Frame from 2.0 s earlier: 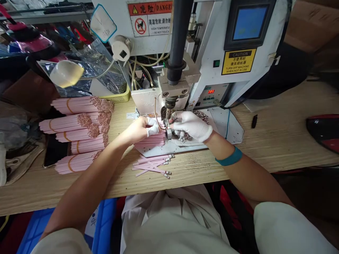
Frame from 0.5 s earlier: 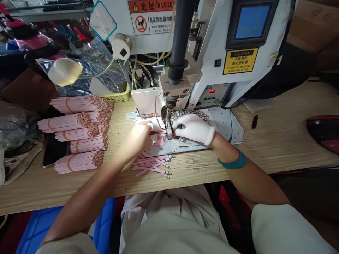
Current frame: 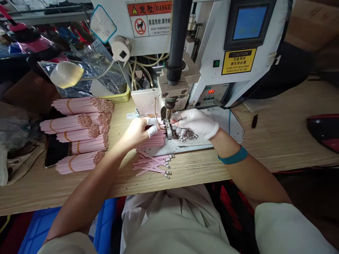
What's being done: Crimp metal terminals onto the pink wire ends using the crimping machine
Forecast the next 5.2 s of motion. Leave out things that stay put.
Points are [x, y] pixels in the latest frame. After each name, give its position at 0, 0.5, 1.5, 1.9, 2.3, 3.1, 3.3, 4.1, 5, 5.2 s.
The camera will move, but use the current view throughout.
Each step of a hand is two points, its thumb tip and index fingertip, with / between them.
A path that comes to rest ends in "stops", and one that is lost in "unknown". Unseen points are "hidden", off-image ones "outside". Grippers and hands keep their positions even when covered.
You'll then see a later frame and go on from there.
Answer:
small metal terminal: [172, 121] [170, 126] [169, 128] [169, 127] hidden hidden hidden hidden hidden hidden
small metal terminal: hidden hidden hidden hidden hidden hidden hidden [174, 121] [170, 126] [170, 126]
right hand: [174, 125]/[172, 122] [172, 127]/[173, 123] [171, 127]/[171, 124] [170, 128]/[171, 123] [184, 119]/[184, 120] [187, 121]/[182, 122] [180, 126]/[178, 126] [177, 125]/[173, 123] [170, 126]/[170, 123] [170, 126]/[170, 123]

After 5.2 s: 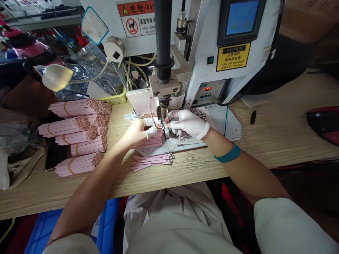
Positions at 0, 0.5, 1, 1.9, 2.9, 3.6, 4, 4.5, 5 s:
left hand: [157, 130]/[157, 133] [159, 130]/[153, 134] [159, 130]/[155, 133] [148, 136]/[151, 135] [159, 131]/[154, 136] stops
right hand: [167, 125]/[167, 122] [167, 126]/[167, 122] [167, 126]/[168, 121] [177, 127]/[173, 127] [169, 125]/[168, 122] [167, 126]/[169, 122] [167, 127]/[169, 122] [167, 126]/[169, 121] [180, 116]/[180, 116]

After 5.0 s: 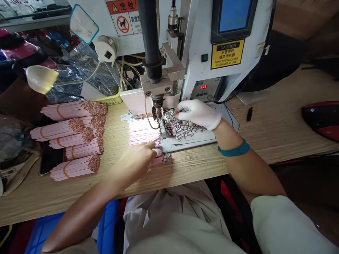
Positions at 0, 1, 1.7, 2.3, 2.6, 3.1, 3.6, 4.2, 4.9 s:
pink wire: hidden hidden [152, 129] [153, 128] [153, 128] [153, 128] [150, 165] stops
small metal terminal: hidden hidden [164, 124] [162, 126] [162, 126] [162, 126] [168, 163] stops
right hand: [176, 116]/[176, 116] [176, 122]/[173, 123] [165, 124]/[165, 122] [163, 126]/[165, 122] [163, 126]/[165, 122] [163, 126]/[165, 121] [171, 120]/[170, 121] [167, 122]/[165, 122] [163, 126]/[164, 122]

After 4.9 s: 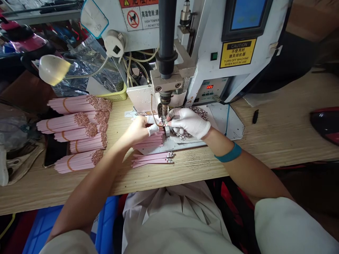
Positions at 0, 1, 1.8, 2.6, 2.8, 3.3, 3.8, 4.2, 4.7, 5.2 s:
pink wire: [157, 126] [157, 127] [155, 159] stops
small metal terminal: [167, 123] [166, 126] [164, 143] stops
small metal terminal: hidden hidden hidden [172, 116] [173, 116] [170, 118] [169, 121] [167, 123] stops
left hand: [156, 130]/[156, 132] [157, 132]/[156, 134] [148, 134]/[152, 139] [154, 135]/[157, 136] [152, 136]/[155, 136] [155, 133]/[158, 135] [163, 130]/[160, 132] [161, 129]/[160, 131] stops
right hand: [167, 124]/[169, 120] [175, 118]/[174, 115] [175, 121]/[171, 120] [172, 119]/[173, 119] [172, 117]/[172, 119] [172, 120]/[172, 117] [169, 123]/[170, 120] stops

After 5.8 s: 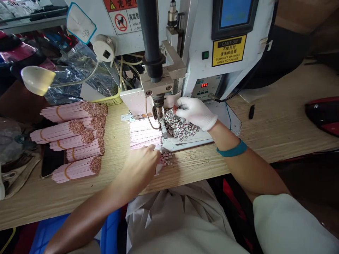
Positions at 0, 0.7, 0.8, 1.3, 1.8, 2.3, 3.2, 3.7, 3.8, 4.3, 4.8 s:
pink wire: hidden hidden hidden [151, 128] [153, 129] [154, 128] [155, 128] [155, 128] [154, 128] [134, 125] [149, 150]
small metal terminal: hidden hidden hidden [170, 117] [165, 123] [164, 125] [164, 125] [164, 126] [163, 126] [144, 121] hidden
left hand: [150, 160]/[154, 163] [146, 135]/[150, 136] [144, 136]/[148, 136] [154, 129]/[153, 132] [158, 132]/[153, 138] [159, 131]/[159, 132] [158, 132]/[155, 134] [156, 131]/[157, 132] [156, 131]/[156, 133] [144, 125]/[138, 134] [148, 151]/[149, 156]
right hand: [175, 111]/[175, 112] [179, 120]/[173, 121] [179, 117]/[174, 119] [172, 115]/[170, 117] [166, 125]/[165, 121] [164, 125]/[165, 121] [165, 125]/[166, 121] [166, 124]/[168, 120] [170, 124]/[171, 123] [162, 152]/[152, 149] [184, 132]/[177, 136]

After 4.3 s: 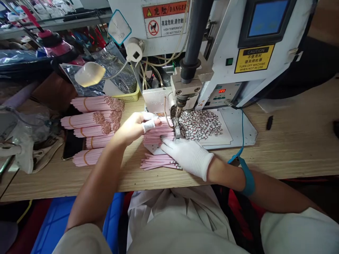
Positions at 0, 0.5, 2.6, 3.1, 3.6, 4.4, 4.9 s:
pink wire: [152, 121] [162, 147] hidden hidden hidden hidden hidden
pink wire: hidden hidden [169, 127] [169, 127] [169, 127] [167, 157] [167, 157]
small metal terminal: hidden hidden [179, 125] [178, 126] [177, 126] [176, 141] [176, 141]
left hand: [162, 123]/[155, 130] [161, 148]/[161, 153] [170, 131]/[169, 133] [170, 130]/[167, 132] [169, 132]/[166, 134] [162, 136]/[164, 137] [162, 141]/[164, 144]
right hand: [173, 151]/[163, 147] [199, 134]/[191, 137] [179, 126]/[181, 123] [179, 125]/[182, 122] [184, 121]/[186, 118] [185, 119]/[182, 120] [184, 121]/[182, 121]

